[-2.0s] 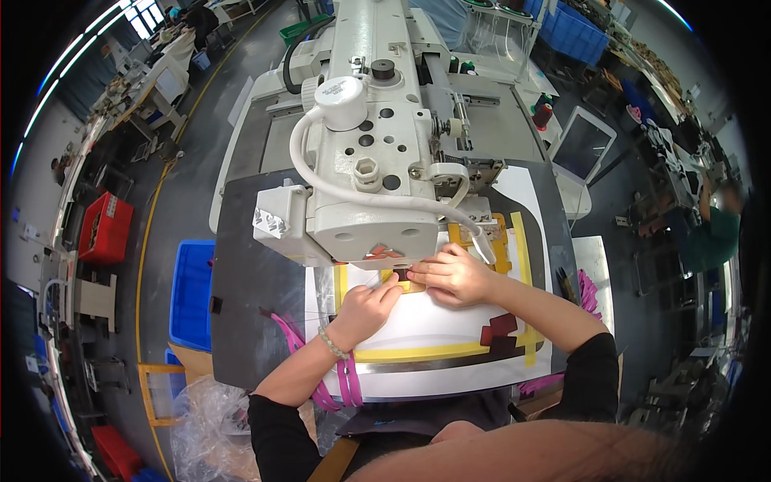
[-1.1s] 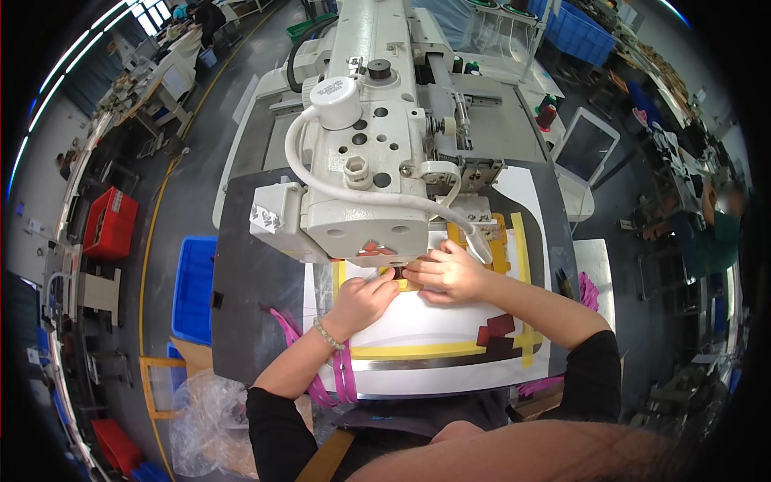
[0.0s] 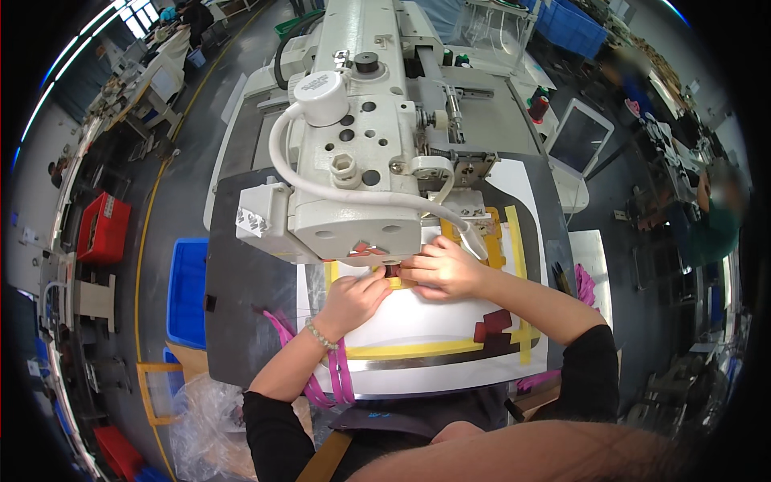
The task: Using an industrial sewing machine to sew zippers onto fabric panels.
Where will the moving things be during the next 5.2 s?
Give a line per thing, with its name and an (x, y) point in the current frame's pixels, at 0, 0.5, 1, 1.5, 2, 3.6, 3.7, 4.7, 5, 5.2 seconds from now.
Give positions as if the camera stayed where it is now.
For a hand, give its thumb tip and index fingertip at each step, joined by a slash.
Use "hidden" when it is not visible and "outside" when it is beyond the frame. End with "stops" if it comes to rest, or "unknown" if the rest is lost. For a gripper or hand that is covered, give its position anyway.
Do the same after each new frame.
bunch of pink zippers: hidden hidden (551, 350) (543, 342) (549, 345) (437, 365) (433, 363) (453, 336) (454, 307) (451, 305)
pink zipper: hidden (617, 373) (581, 383) (577, 383) (577, 383) (577, 383) (577, 383) (577, 383) hidden hidden
left hand: (387, 292)/(384, 286) (373, 287)/(370, 284) (364, 287)/(365, 283) (362, 296)/(361, 287) (363, 300)/(362, 294) (388, 353)/(417, 310) (384, 350)/(410, 311) (380, 323)/(398, 304) (383, 319)/(396, 289) (383, 326)/(393, 294)
right hand: (420, 289)/(402, 275) (590, 278)/(592, 266) (590, 360)/(589, 355) (566, 331)/(561, 342) (569, 334)/(571, 340) (405, 373)/(387, 353) (405, 370)/(389, 351) (503, 370)/(480, 351) (519, 323)/(499, 294) (515, 317)/(500, 295)

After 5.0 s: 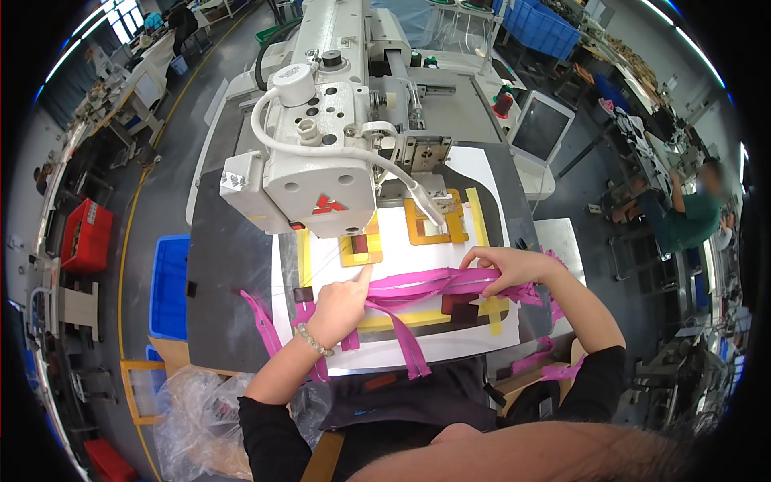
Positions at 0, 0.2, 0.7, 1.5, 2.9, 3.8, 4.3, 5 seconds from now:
bunch of pink zippers: (422, 284) (419, 283) (411, 283) (394, 287) (415, 279) (434, 268) stops
small bunch of pink zippers: hidden hidden hidden hidden (442, 321) (412, 322) (421, 319) (421, 319)
pink zipper: hidden hidden hidden hidden hidden (381, 287) (373, 283) (419, 243)
left hand: (355, 299)/(366, 270) (355, 306)/(364, 274) (342, 316)/(342, 277) (322, 305)/(328, 288) (390, 317)/(396, 309) (354, 331)/(361, 321) (353, 288)/(345, 291) (360, 275)/(369, 259)
right hand: (487, 297)/(465, 271) (483, 294)/(467, 273) (437, 330)/(446, 315) (466, 291)/(464, 289) (482, 278)/(473, 269) (465, 323)/(460, 315) (392, 286)/(379, 262) (470, 222)/(479, 236)

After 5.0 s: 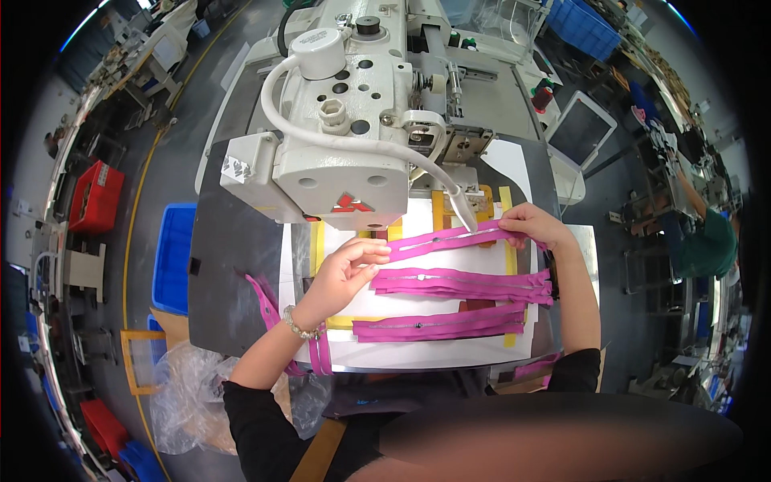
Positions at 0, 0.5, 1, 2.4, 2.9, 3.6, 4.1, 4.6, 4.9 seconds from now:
pink zipper: (443, 240) (445, 241) (453, 242) (435, 235) (460, 236) (473, 233) (451, 240) (456, 249) (458, 254)
left hand: (378, 269)/(389, 253) (386, 274)/(397, 261) (410, 265)/(415, 254) (377, 279)/(383, 269) (374, 286)/(383, 281) (378, 288)/(386, 281) (394, 306)/(398, 279) stops
right hand: (499, 223)/(506, 239) (497, 235)/(495, 241) (511, 235)/(495, 229) (485, 230)/(466, 221) (426, 260)/(412, 250) (403, 233)/(399, 212) (443, 255)/(425, 244) (442, 258)/(430, 248) (440, 262)/(433, 250)

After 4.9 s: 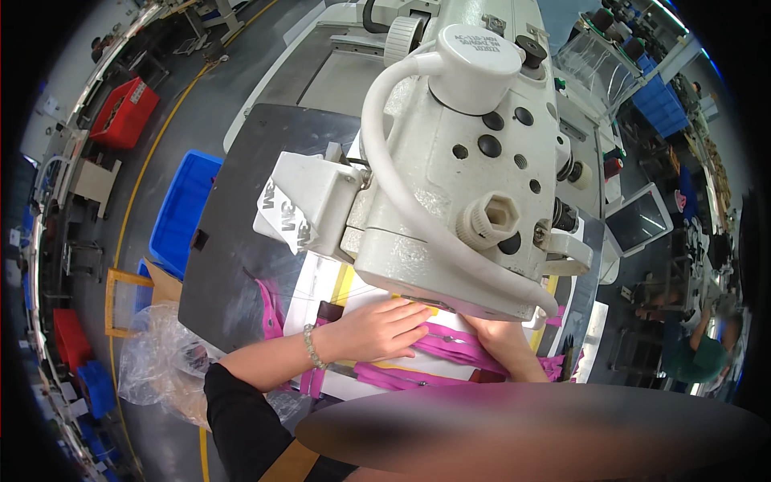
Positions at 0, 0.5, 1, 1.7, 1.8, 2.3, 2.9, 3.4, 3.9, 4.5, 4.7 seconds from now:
pink zipper: (488, 316) (486, 313) (500, 303) (553, 319) (597, 355) (606, 465) (524, 442) (522, 440) (547, 448) (558, 392) (560, 390)
pink zipper: hidden hidden hidden hidden hidden (529, 447) (529, 447) (523, 446) (549, 454) (561, 405) (564, 403)
left hand: (410, 356)/(422, 329) (406, 355)/(421, 331) (395, 350)/(412, 329) (397, 346)/(416, 328) (397, 344)/(415, 328) (389, 328)/(404, 314) (391, 320)/(403, 307) (388, 312)/(402, 299) (381, 298)/(394, 286) (382, 293)/(396, 281) (379, 290)/(393, 278)
right hand: (467, 317)/(464, 303) (467, 316)/(458, 298) (458, 315)/(449, 293) (570, 345)/(576, 338) (605, 372)/(612, 368) (604, 468)/(604, 467) (524, 447)/(525, 445) (532, 432)/(531, 439) (570, 438)/(568, 438) (547, 397)/(563, 391) (547, 401)/(554, 394)

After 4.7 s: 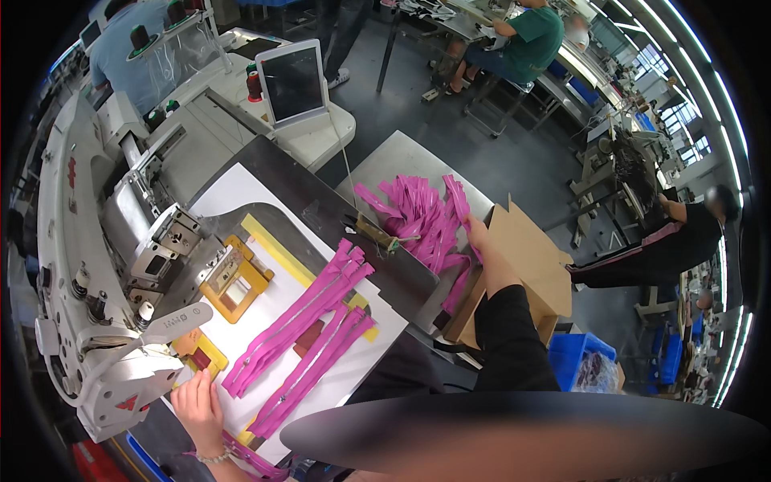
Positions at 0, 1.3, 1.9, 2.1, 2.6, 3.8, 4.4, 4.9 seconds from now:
pink zipper: (461, 211) (496, 214) (499, 269) (486, 262) (471, 215) (436, 194) (440, 191) hidden
pink zipper: (465, 219) (500, 219) (498, 277) (485, 270) (469, 221) (437, 200) (439, 198) hidden
left hand: (210, 387)/(202, 374) (203, 393)/(196, 382) (216, 404)/(208, 393) (216, 408)/(208, 397) (222, 411)/(213, 401) (227, 391)/(222, 380) (220, 394)/(214, 385) (226, 379)/(220, 370)
right hand: (467, 229)/(463, 219) (503, 215)/(498, 199) (511, 267)/(492, 256) (499, 259)/(480, 250) (481, 213)/(466, 204) (451, 206)/(448, 203) (450, 219)/(448, 213) (347, 257)/(334, 252)

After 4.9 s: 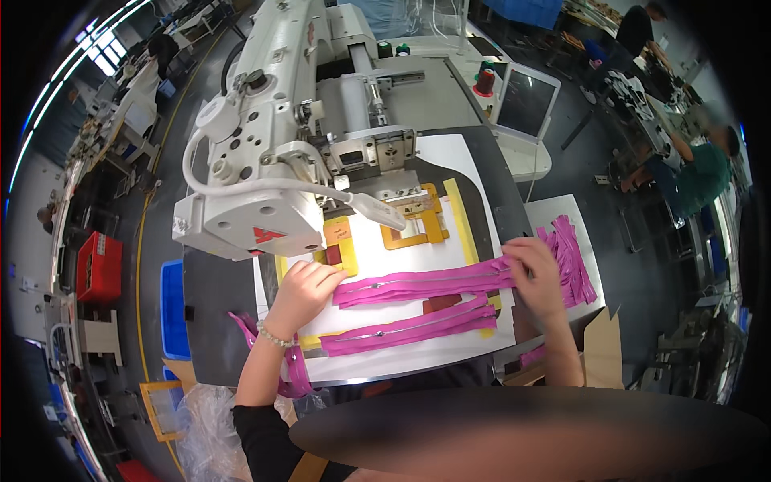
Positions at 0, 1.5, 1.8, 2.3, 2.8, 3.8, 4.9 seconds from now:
pink zipper: (434, 276) (402, 242) (398, 246) (409, 251) (398, 247) (400, 252) (409, 255)
left hand: (336, 285)/(338, 275) (331, 277)/(329, 275) (350, 292)/(349, 286) (340, 282)/(344, 263) (353, 289)/(350, 286) (360, 295)/(361, 283) (361, 295)/(362, 282)
right hand: (513, 264)/(509, 253) (380, 241)/(376, 235) (377, 247)/(375, 239) (395, 252)/(393, 242) (379, 245)/(379, 240) (384, 243)/(383, 233) (402, 243)/(390, 214)

